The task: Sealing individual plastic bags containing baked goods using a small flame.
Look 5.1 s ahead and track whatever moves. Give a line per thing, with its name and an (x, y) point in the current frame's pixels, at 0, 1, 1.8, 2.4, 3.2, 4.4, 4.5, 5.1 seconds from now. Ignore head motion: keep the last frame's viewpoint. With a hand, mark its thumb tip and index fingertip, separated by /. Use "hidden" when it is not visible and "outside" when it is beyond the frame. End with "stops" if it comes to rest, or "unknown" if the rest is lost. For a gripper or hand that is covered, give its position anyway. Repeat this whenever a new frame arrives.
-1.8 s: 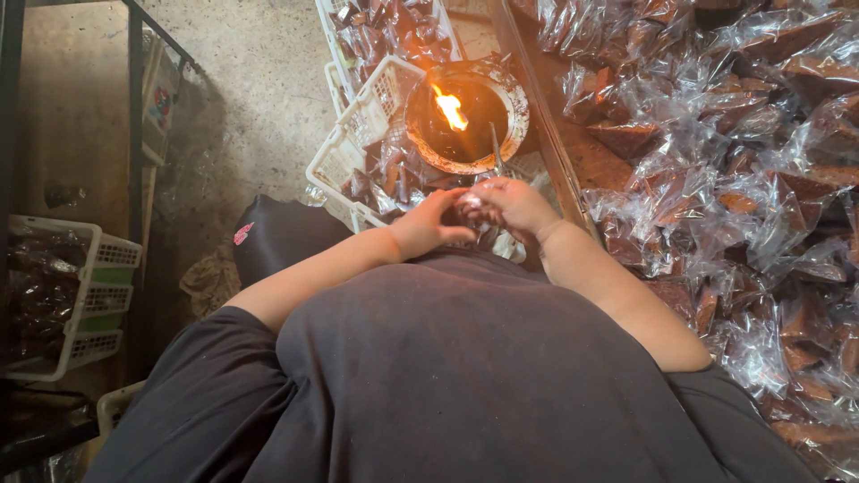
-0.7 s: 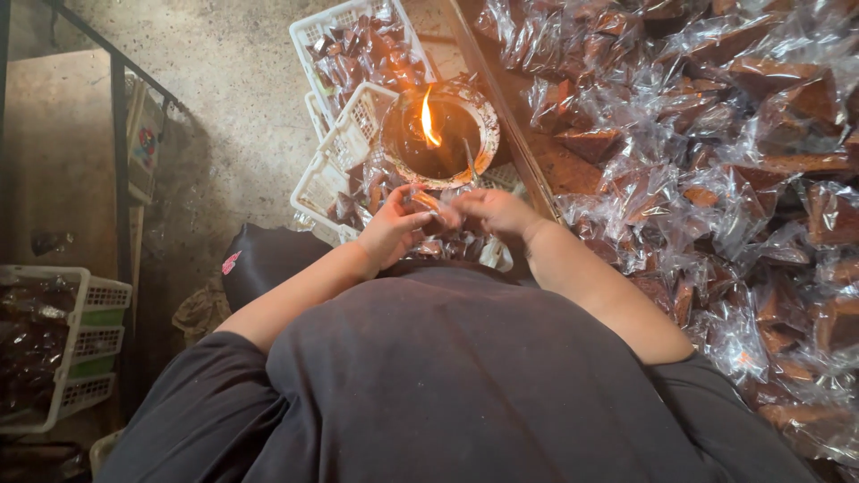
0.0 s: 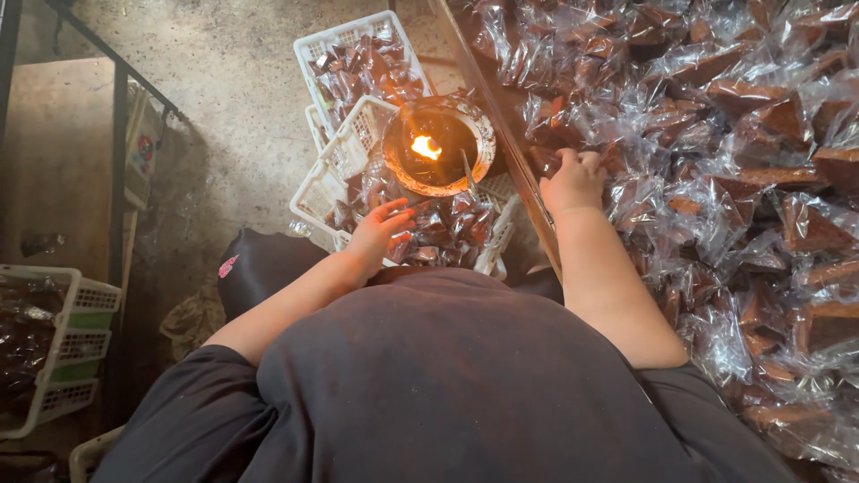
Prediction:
brown cake slice in clear bag: (564, 158) (405, 198) (428, 216) (433, 217) (426, 225) (436, 222) (448, 220) (446, 204)
left hand: (407, 216)/(404, 200) (409, 208)/(400, 191) (430, 222)/(426, 217) (420, 208)/(429, 194) (415, 213)/(433, 208) (446, 246)/(441, 207) (448, 247)/(441, 232) (449, 221)/(449, 231)
right hand: (541, 183)/(561, 158) (476, 182)/(477, 180) (431, 244)/(432, 225) (455, 203)/(455, 207) (444, 212)/(448, 211) (453, 213)/(452, 218) (476, 183)/(474, 189) (457, 191)/(454, 192)

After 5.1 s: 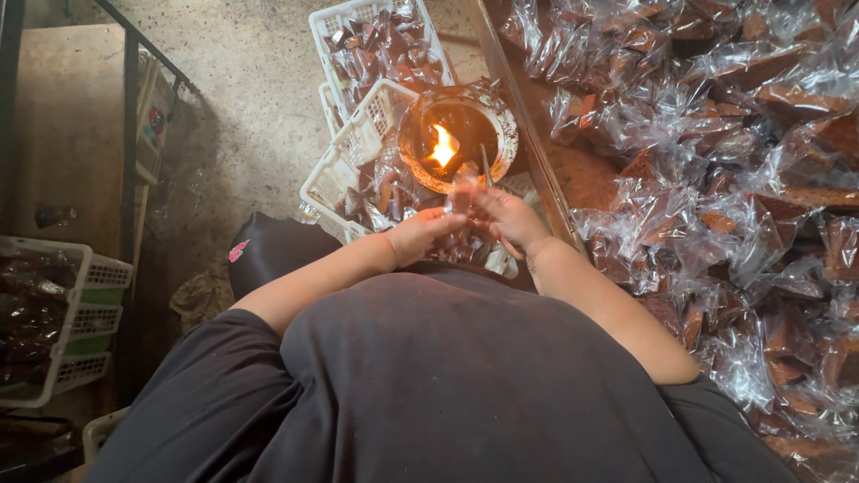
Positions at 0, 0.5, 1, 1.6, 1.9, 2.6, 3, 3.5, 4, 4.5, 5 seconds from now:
brown cake slice in clear bag: (463, 203) (444, 235) hidden hidden hidden hidden hidden hidden hidden hidden hidden
brown cake slice in clear bag: hidden hidden hidden hidden hidden hidden hidden hidden hidden (345, 191) (389, 188)
left hand: (465, 218)/(463, 227) (440, 221)/(442, 219) (382, 195)/(367, 189) (415, 210)/(372, 180) (382, 159)/(386, 156) (450, 193)/(450, 179) (461, 255)/(471, 242) (446, 243)/(441, 219) (402, 199)/(430, 216) (354, 190)/(332, 167) (373, 173)/(395, 170)
right hand: (476, 189)/(472, 189) (457, 213)/(466, 226) (527, 160)/(540, 152) (540, 177)/(561, 159) (538, 182)/(558, 162) (539, 186)/(558, 169) (537, 186)/(556, 168) (537, 184)/(554, 165) (535, 184)/(553, 167) (541, 179)/(560, 155) (518, 173)/(526, 168)

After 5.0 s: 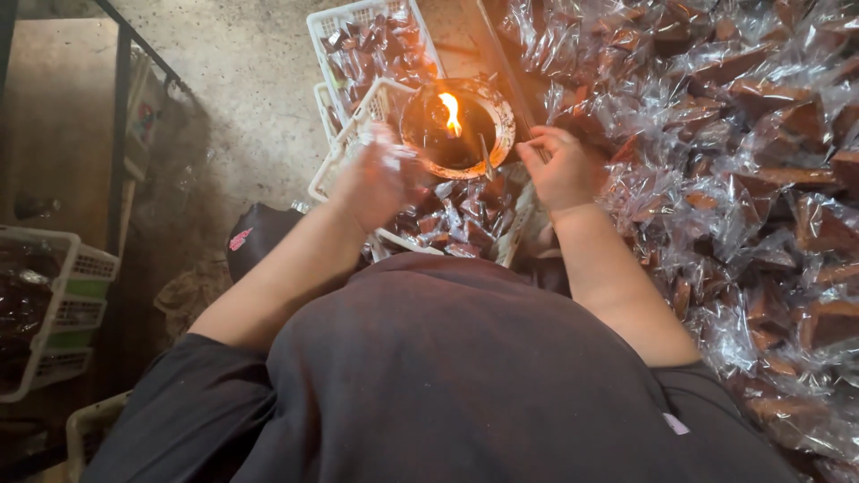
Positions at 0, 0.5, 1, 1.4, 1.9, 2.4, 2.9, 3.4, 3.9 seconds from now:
brown cake slice in clear bag: (397, 161) (470, 189) (455, 195) (454, 191) (456, 184) (466, 214) hidden hidden hidden
brown cake slice in clear bag: (625, 150) (625, 150) (625, 150) (625, 150) (625, 150) (625, 150) (629, 139) (465, 199) (456, 207)
left hand: (383, 146)/(403, 145) (456, 199)/(450, 197) (436, 193)/(432, 181) (468, 217)/(456, 216) (461, 183)/(468, 191) (462, 211)/(457, 193) (439, 213)/(426, 202) (466, 219)/(457, 178) (422, 173)/(462, 183)
right hand: (517, 151)/(524, 148) (483, 186)/(495, 157) (477, 196)/(480, 198) (526, 147)/(522, 151) (500, 163)/(493, 161) (465, 204)/(470, 208) (610, 158)/(647, 134) (478, 195)/(481, 186) (468, 192)/(469, 193)

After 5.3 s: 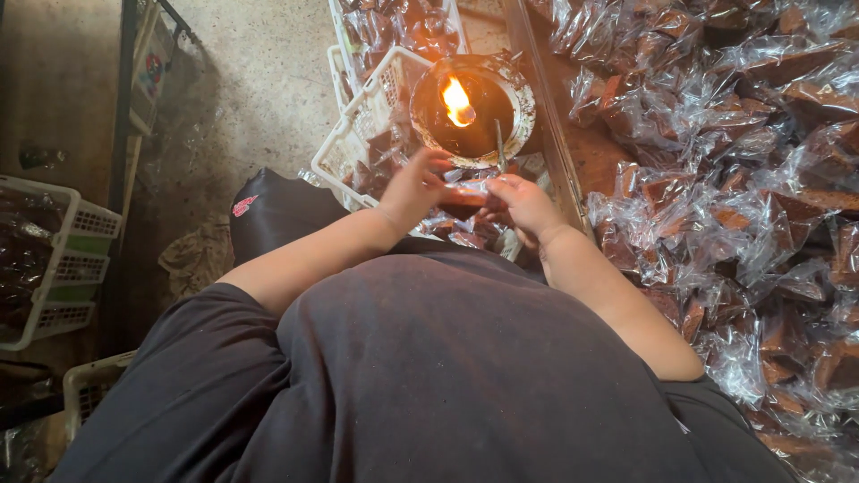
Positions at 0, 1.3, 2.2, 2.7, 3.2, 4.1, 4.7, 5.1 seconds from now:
brown cake slice in clear bag: hidden hidden (612, 140) (592, 160) (466, 193) (468, 185) (453, 204) (459, 223)
left hand: (455, 194)/(450, 169) (458, 196)/(450, 172) (444, 192)/(440, 182) (441, 193)/(440, 183) (460, 197)/(463, 169) (451, 185)/(459, 182) (457, 196)/(460, 191) (464, 219)/(461, 209)
right hand: (485, 182)/(487, 189) (478, 194)/(481, 198) (607, 136)/(626, 120) (577, 171)/(581, 153) (463, 210)/(469, 206) (503, 174)/(506, 173) (460, 206)/(453, 175) (493, 178)/(481, 150)

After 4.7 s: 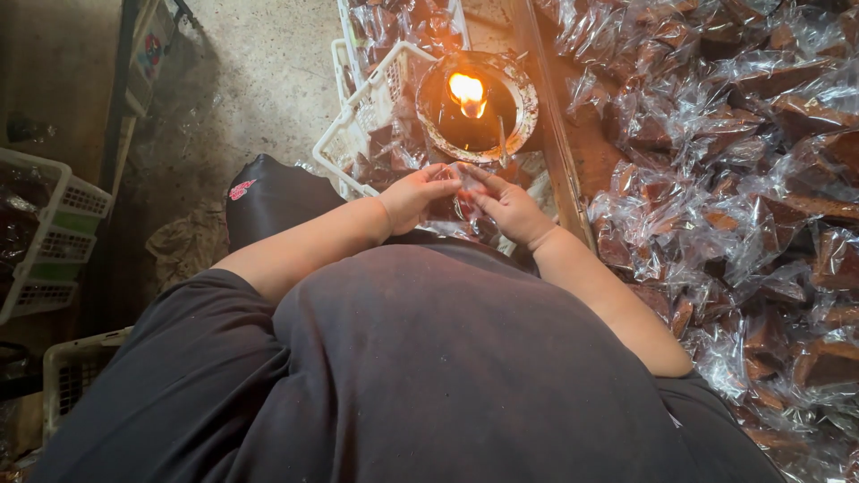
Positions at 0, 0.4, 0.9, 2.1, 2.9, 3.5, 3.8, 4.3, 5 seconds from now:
brown cake slice in clear bag: (459, 192) (462, 213) (471, 198) (459, 182) (460, 170) (485, 184) (470, 199) hidden hidden
brown cake slice in clear bag: hidden hidden hidden hidden hidden hidden hidden (635, 132) (513, 160)
left hand: (464, 184)/(465, 180) (467, 209)/(465, 199) (463, 193)/(458, 190) (446, 163)/(438, 170) (473, 174)/(476, 178) (478, 203)/(478, 189) (464, 193)/(460, 187) (444, 190)/(435, 177) (446, 161)/(454, 156)
right hand: (465, 195)/(460, 164) (500, 168)/(490, 140) (502, 169)/(517, 123) (482, 181)/(484, 172) (525, 147)/(522, 148) (496, 168)/(495, 171) (481, 182)/(483, 191) (607, 146)/(651, 134) (536, 160)/(531, 142)

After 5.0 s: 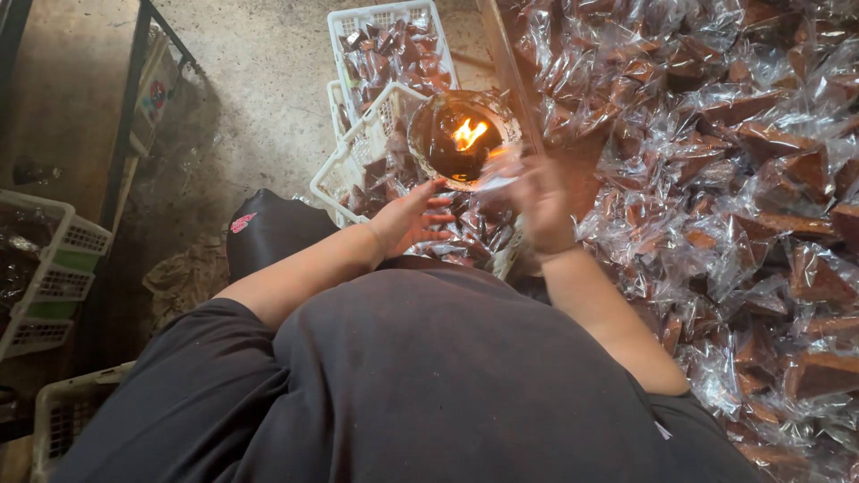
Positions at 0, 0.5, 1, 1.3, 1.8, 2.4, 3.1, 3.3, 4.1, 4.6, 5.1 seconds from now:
brown cake slice in clear bag: (499, 182) (450, 203) (445, 206) (446, 220) (450, 222) (455, 208) (474, 216) (453, 207) hidden hidden hidden
brown cake slice in clear bag: hidden hidden hidden hidden hidden hidden hidden hidden (633, 150) (464, 221) (452, 213)
left hand: (437, 186)/(445, 181) (448, 206)/(457, 200) (454, 211)/(449, 199) (447, 213)/(445, 209) (450, 212)/(448, 213) (464, 224)/(458, 219) (476, 229)/(474, 228) (456, 220)/(449, 186) (443, 213)/(438, 204) (450, 225)/(450, 211) (441, 204)/(438, 205)
right hand: (520, 182)/(515, 166) (468, 209)/(477, 209) (470, 215)/(480, 214) (469, 210)/(464, 193) (473, 210)/(466, 194) (536, 163)/(527, 181) (481, 193)/(481, 194) (474, 207)/(474, 212) (616, 153)/(630, 138) (487, 193)/(497, 167) (473, 213)/(473, 210)

